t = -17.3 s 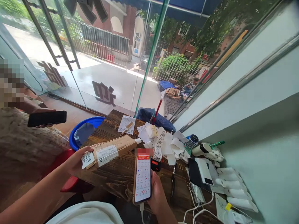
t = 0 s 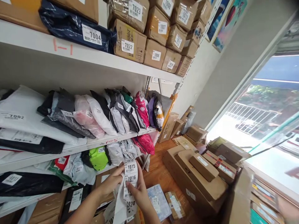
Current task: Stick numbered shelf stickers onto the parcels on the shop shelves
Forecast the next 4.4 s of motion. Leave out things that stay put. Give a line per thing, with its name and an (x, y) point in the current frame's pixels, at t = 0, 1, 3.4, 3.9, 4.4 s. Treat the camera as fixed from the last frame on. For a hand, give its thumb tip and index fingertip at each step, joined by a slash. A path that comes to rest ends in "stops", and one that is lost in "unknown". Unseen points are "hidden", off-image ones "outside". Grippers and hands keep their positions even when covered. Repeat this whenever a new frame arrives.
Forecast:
bunch of numbered sticker strips: (127, 190) (127, 198) (199, 161) (189, 123) (175, 98)
number sticker 1016: hidden hidden (201, 155) (194, 110) (185, 65)
right hand: (128, 182)/(135, 161) (139, 159)/(134, 164) (202, 152)/(199, 151) (196, 109)/(194, 110) (189, 65)/(187, 67)

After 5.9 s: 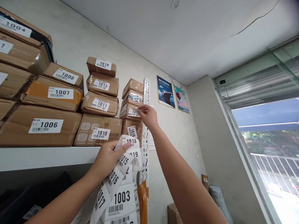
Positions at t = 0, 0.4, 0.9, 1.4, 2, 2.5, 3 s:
bunch of numbered sticker strips: (119, 187) (117, 179) (131, 174) (131, 172) (129, 169) (123, 165) (133, 170)
number sticker 1018: (130, 142) (126, 132) (131, 129) (131, 129) (135, 96) (135, 97) (134, 99)
number sticker 1019: (133, 155) (129, 145) hidden hidden (132, 142) (125, 136) (133, 136)
left hand: (131, 143)/(126, 153) (125, 133)/(125, 142) (130, 126)/(130, 130) (136, 128)/(134, 130) (135, 145)/(135, 158) (128, 139)/(131, 147) (138, 138)/(135, 132)
right hand: (137, 110)/(138, 111) (135, 114)/(136, 111) (132, 129)/(133, 125) (134, 127)/(136, 126) (139, 95)/(140, 95) (138, 97)/(137, 98) (136, 133)/(138, 131)

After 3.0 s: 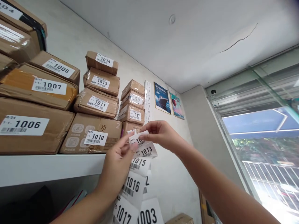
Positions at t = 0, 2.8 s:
number sticker 1019: (138, 140) (136, 89)

